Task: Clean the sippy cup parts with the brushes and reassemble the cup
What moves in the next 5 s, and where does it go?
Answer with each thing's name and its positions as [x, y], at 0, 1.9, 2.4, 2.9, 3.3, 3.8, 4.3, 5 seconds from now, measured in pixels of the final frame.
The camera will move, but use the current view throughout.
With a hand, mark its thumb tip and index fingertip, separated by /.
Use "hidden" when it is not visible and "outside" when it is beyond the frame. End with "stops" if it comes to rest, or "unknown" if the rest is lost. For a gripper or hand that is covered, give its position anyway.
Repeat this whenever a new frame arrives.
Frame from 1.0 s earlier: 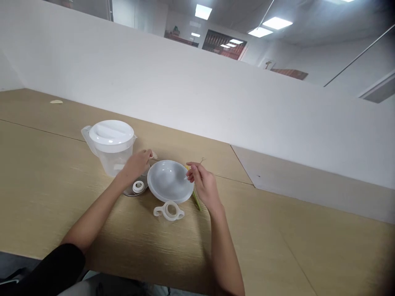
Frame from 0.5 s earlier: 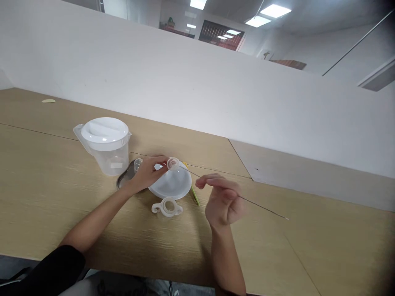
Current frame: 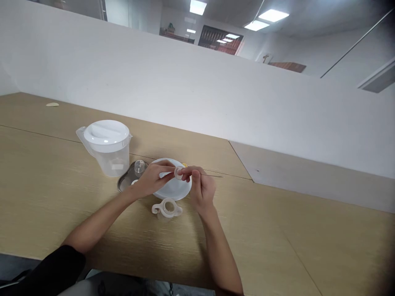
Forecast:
thin wire straw brush: [207, 175] [246, 177] [194, 168] [183, 170] [188, 176] [180, 177] [168, 178] [168, 178]
clear silicone nipple: [178, 173] [178, 176] [170, 180] [173, 178] [179, 174] [185, 194] [180, 191] [174, 187]
white screw collar ring: [135, 183] [135, 183] [135, 183] [135, 183] [135, 183] [135, 183] [137, 186] [172, 191]
left hand: [176, 173]/[182, 174] [172, 174]/[179, 176] [166, 183]/[169, 187] [170, 178]/[169, 182] [176, 174]/[175, 182] [180, 192]/[180, 201] [141, 185]/[141, 180] [169, 181]/[174, 184]
right hand: [195, 172]/[180, 174] [300, 180]/[276, 187] [202, 159]/[202, 160] [190, 167]/[193, 170] [190, 164]/[187, 166] [175, 197]/[175, 182] [167, 200]/[170, 189] [164, 188]/[166, 182]

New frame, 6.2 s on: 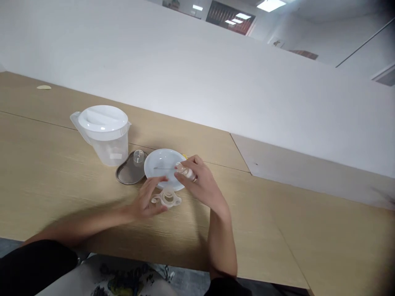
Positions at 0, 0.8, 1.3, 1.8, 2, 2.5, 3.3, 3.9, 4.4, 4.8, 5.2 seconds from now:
clear silicone nipple: [180, 169] [173, 192] [171, 194] [173, 192] [172, 194] [172, 195] hidden hidden hidden hidden hidden
white screw collar ring: [188, 173] [168, 197] [166, 198] [168, 197] [167, 198] [167, 198] [166, 198] [164, 196] stops
left hand: [167, 205]/[167, 177] [167, 208]/[163, 182] [167, 207]/[165, 185] [167, 208]/[166, 188] [167, 208]/[165, 184] [166, 209]/[165, 188] [166, 208]/[166, 190] [165, 206]/[165, 191] [167, 204]/[167, 189] [161, 209]/[161, 181] [144, 170]/[146, 156]
right hand: [176, 172]/[174, 169] [175, 193]/[171, 192] [172, 192]/[172, 193] [179, 191]/[170, 191] [175, 193]/[170, 194] [175, 193]/[172, 196] [174, 192]/[169, 194] [168, 197]/[167, 189] [166, 197]/[170, 193] stops

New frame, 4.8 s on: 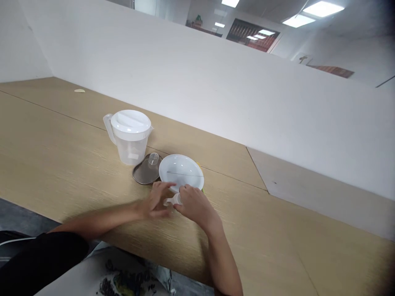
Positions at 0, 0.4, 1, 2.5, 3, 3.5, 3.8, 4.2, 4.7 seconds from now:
clear dome cap: [154, 160] [154, 160] [152, 161] [181, 199] [187, 195] [185, 179] [182, 176] stops
left hand: [172, 213]/[173, 184] [157, 172]/[160, 159] [153, 165]/[152, 160] [177, 214]/[181, 192] [174, 214]/[177, 188] [177, 215]/[180, 189] [177, 216]/[180, 189] [176, 215]/[181, 191] [177, 214]/[181, 195]
right hand: [176, 203]/[179, 196] [175, 202]/[180, 199] [169, 200]/[180, 193] [188, 205]/[178, 196] [183, 209]/[175, 192] [181, 182]/[188, 181] [183, 179]/[189, 184] [172, 200]/[184, 205] [180, 206]/[173, 200]

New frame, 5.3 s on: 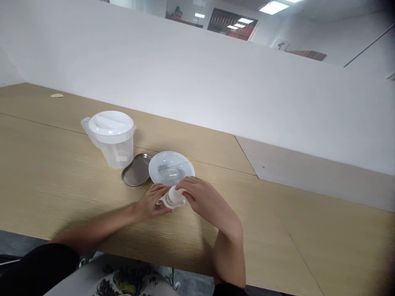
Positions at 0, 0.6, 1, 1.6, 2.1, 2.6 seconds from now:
clear silicone nipple: [180, 192] [213, 167] [222, 161] [191, 164] [191, 172] [204, 163]
white screw collar ring: [175, 196] [203, 167] [213, 161] [185, 167] [181, 172] [170, 164]
left hand: [171, 211]/[173, 187] [179, 177]/[182, 177] [175, 181]/[169, 186] [192, 175]/[192, 154] [188, 178]/[193, 163] [176, 171]/[176, 159]
right hand: [184, 190]/[174, 193] [222, 171]/[223, 168] [229, 163]/[229, 162] [194, 166]/[193, 158] [191, 174]/[186, 170] [205, 165]/[203, 158]

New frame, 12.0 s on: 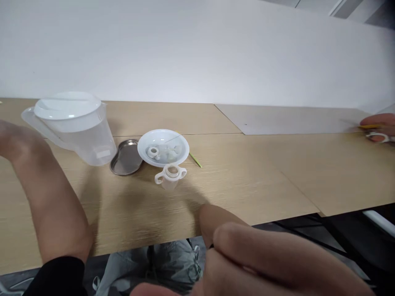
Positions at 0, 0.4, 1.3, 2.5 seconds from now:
clear silicone nipple: [164, 155] hidden hidden [172, 117]
yellow sponge brush with green handle: [194, 159] [194, 154] [196, 144] [188, 142]

